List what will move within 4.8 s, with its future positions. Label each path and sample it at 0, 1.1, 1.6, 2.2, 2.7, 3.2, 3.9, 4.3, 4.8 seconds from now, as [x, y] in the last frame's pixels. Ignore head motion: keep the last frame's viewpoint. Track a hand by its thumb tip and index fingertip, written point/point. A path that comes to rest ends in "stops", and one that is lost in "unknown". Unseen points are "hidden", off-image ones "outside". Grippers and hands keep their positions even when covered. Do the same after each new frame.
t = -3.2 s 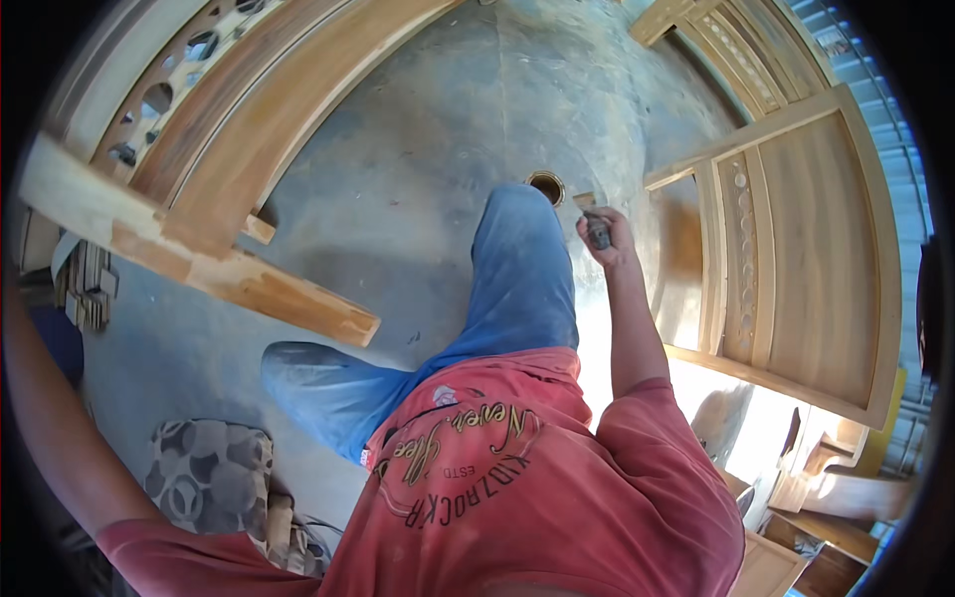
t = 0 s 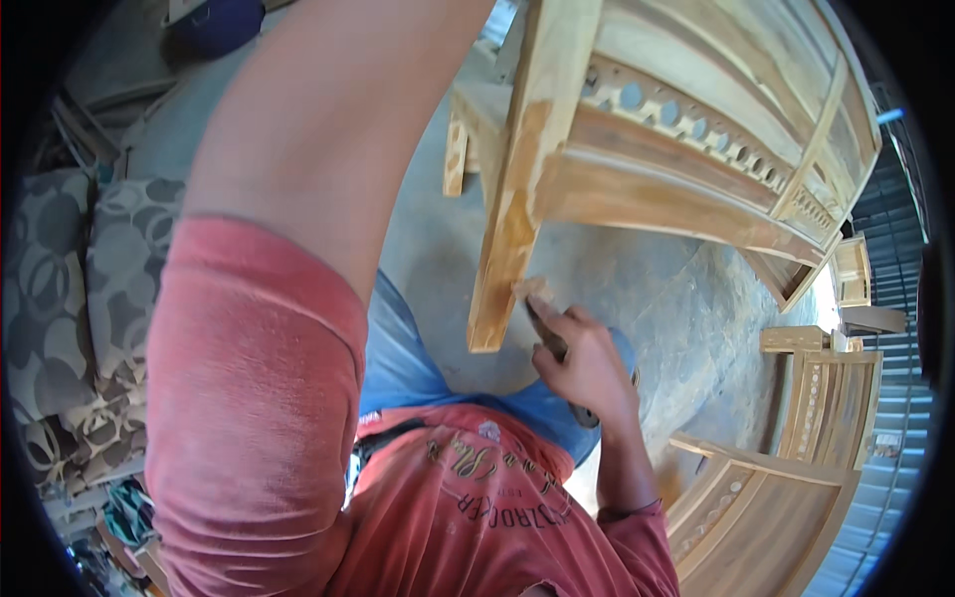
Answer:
putty knife with dark handle: [549, 334] [553, 308] [622, 220] [688, 22] [652, 30] [637, 133] [612, 114] [674, 74] [679, 23]
right hand: [547, 353]/[539, 300] [545, 338]/[547, 280] [606, 242]/[616, 188] [654, 29]/outside [605, 20]/[619, 17] [627, 152]/[607, 100] [591, 114]/[592, 58] [676, 36]/[667, 13] [702, 2]/outside

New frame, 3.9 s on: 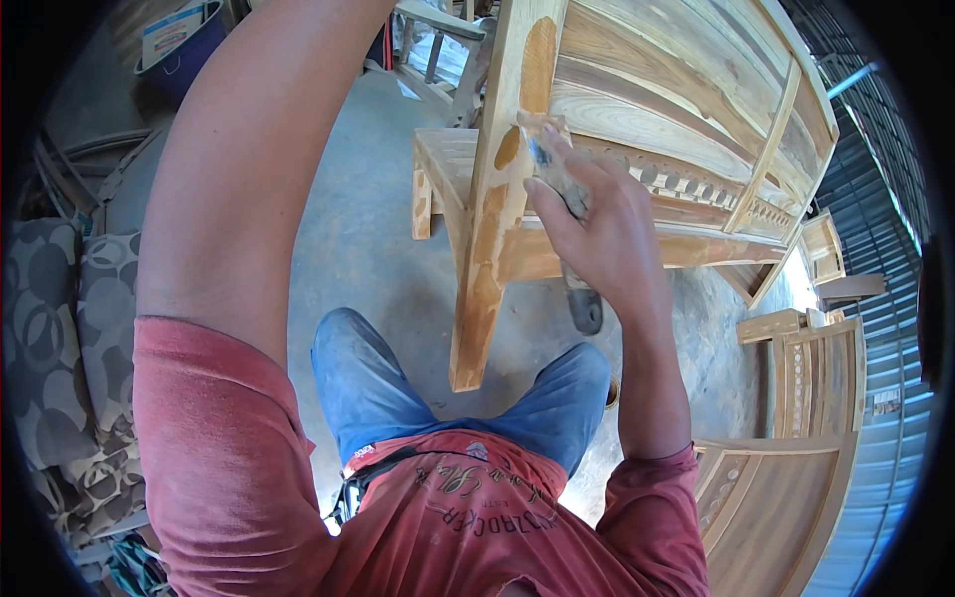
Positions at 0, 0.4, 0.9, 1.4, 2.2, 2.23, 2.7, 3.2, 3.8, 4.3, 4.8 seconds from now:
putty knife with dark handle: [563, 191] [616, 144] [623, 81] [625, 82] outside outside outside outside outside outside outside
right hand: [545, 194]/[543, 139] [617, 110]/[611, 80] [644, 56]/[611, 57] [643, 59]/[617, 51] outside outside outside outside outside outside outside

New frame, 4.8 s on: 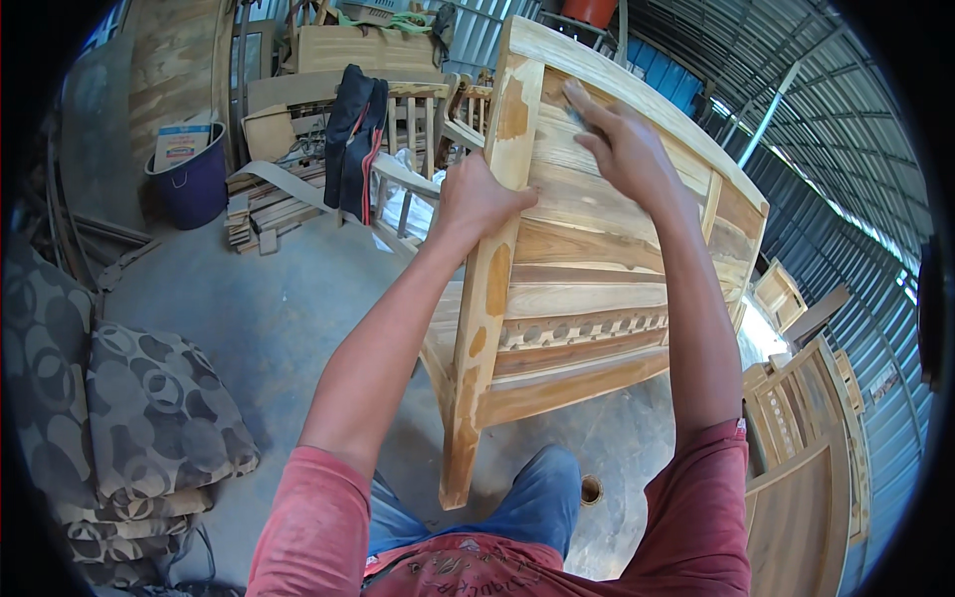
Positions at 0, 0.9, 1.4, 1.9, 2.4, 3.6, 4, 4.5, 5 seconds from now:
putty knife with dark handle: [597, 128] [563, 94] [558, 115] [586, 97] [570, 93] [582, 127] [565, 129] [566, 133] [574, 131]
right hand: [580, 137]/[579, 109] [538, 59]/[551, 85] [542, 81]/[560, 103] [558, 62]/[572, 93] [539, 62]/[559, 90] [546, 103]/[559, 123] [533, 90]/[552, 112] [537, 95]/[550, 111] [549, 94]/[567, 115]

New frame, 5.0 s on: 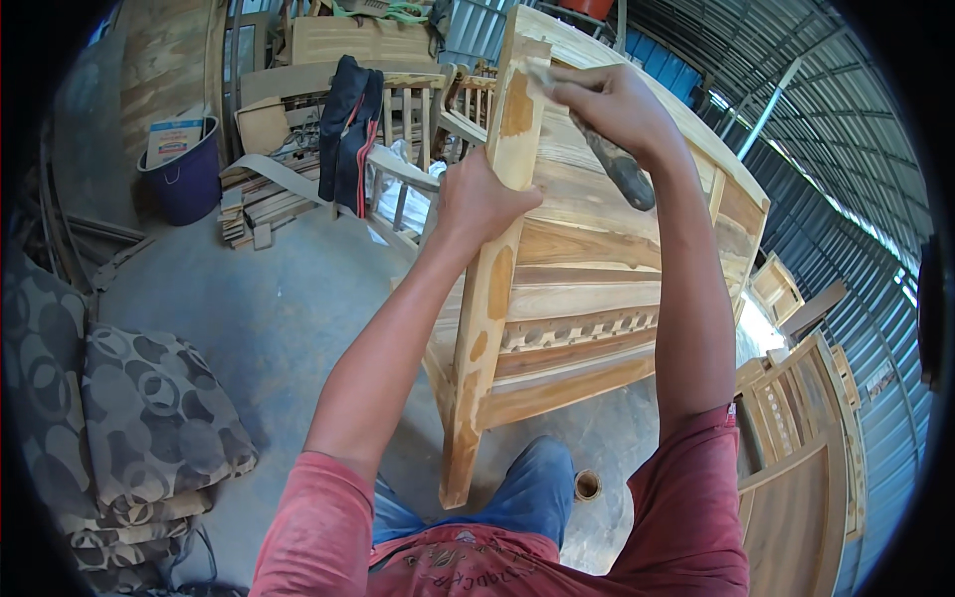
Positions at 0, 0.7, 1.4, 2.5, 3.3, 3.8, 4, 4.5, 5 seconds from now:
putty knife with dark handle: [585, 128] [562, 115] [570, 94] [557, 190] [551, 149] [577, 158] [587, 124] [587, 106] [577, 216]
left hand: [535, 199]/[497, 174] [536, 193]/[496, 169] [533, 192]/[492, 171] [494, 140]/[487, 163] [494, 144]/[488, 173] [493, 144]/[486, 171] [497, 144]/[489, 168] [496, 146]/[487, 166] [490, 139]/[484, 160]
right hand: [560, 89]/[577, 111] [535, 77]/[555, 105] [558, 99]/[552, 71] [540, 162]/[556, 178] [515, 108]/[533, 116] [539, 113]/[559, 128] [556, 101]/[569, 118] [559, 61]/[569, 88] [557, 195]/[567, 197]

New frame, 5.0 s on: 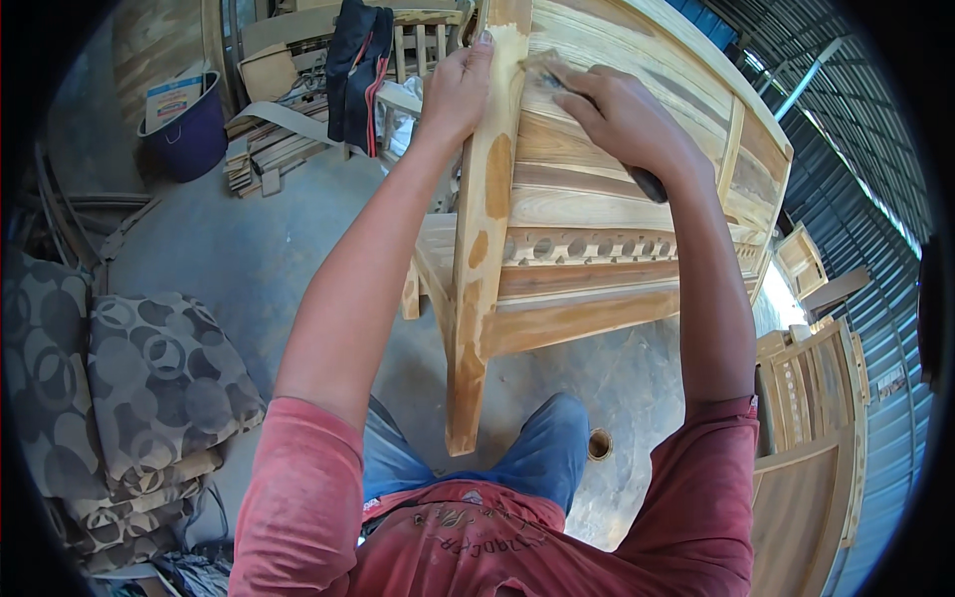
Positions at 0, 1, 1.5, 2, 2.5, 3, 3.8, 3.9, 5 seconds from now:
putty knife with dark handle: [589, 116] [591, 91] [534, 200] [571, 130] [527, 275] [533, 187] [512, 278] [522, 270] hidden
left hand: [483, 35]/[482, 65] [493, 39]/[492, 69] [492, 33]/[495, 61] [475, 35]/[485, 59] [491, 26]/[478, 57] [475, 22]/[461, 52] [466, 18]/[456, 60] [459, 16]/[462, 61] outside
right hand: [564, 90]/[577, 98] [544, 46]/[558, 69] [516, 166]/[535, 170] [523, 85]/[539, 105] [514, 245]/[507, 208] [524, 191]/[497, 164] [491, 242]/[496, 219] [503, 237]/[506, 217] [602, 330]/[588, 326]

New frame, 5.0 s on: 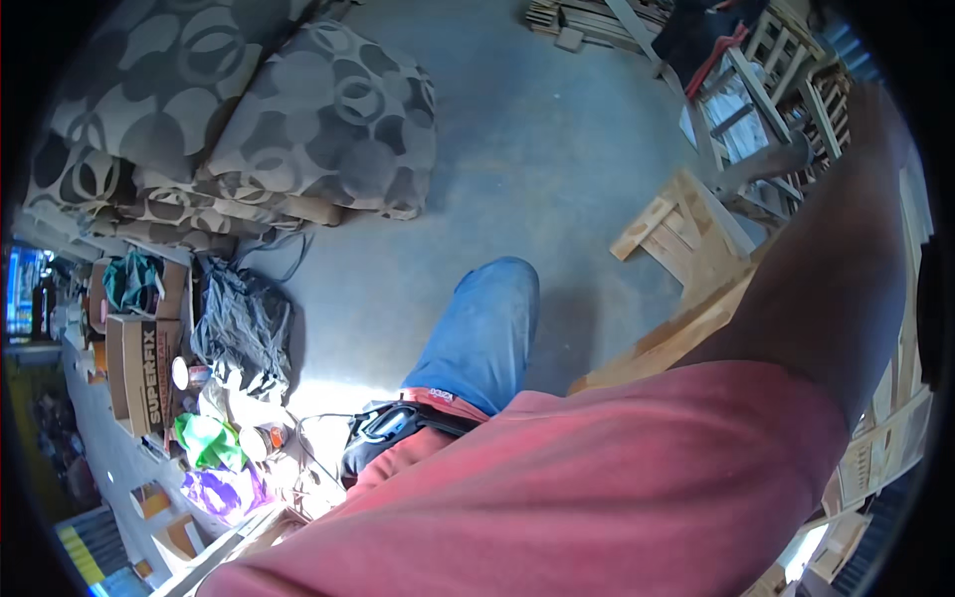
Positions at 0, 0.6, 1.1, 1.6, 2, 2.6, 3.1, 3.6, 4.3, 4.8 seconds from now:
putty knife with dark handle: hidden [665, 550] [645, 540] [694, 522] [763, 452] [767, 450] [767, 436] [750, 464] [768, 465] [745, 463]
right hand: [748, 426]/[741, 410] [682, 556]/[682, 543] [657, 547]/[656, 536] [695, 516]/[707, 508] [750, 449]/[784, 439] [758, 452]/[786, 430] [784, 430]/[796, 421] [747, 458]/[773, 439] [769, 459]/[784, 443] [745, 460]/[763, 442]

